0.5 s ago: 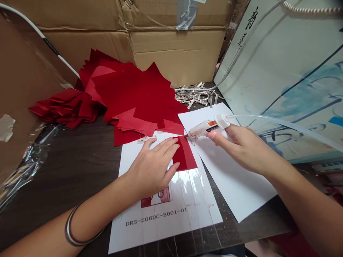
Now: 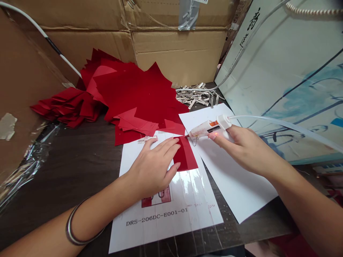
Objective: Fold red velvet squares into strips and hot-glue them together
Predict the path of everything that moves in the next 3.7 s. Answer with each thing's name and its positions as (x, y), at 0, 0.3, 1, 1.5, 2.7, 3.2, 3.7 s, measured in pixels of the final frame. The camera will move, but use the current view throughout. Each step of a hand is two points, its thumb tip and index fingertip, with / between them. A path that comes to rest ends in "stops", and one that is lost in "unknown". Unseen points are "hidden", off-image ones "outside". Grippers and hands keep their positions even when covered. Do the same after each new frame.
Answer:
white hot glue gun: (214, 126) (214, 127) (215, 129) (223, 125) hidden hidden (223, 144)
right hand: (210, 134)/(228, 146) (211, 135)/(228, 147) (212, 138)/(236, 149) (219, 134)/(239, 148) unknown

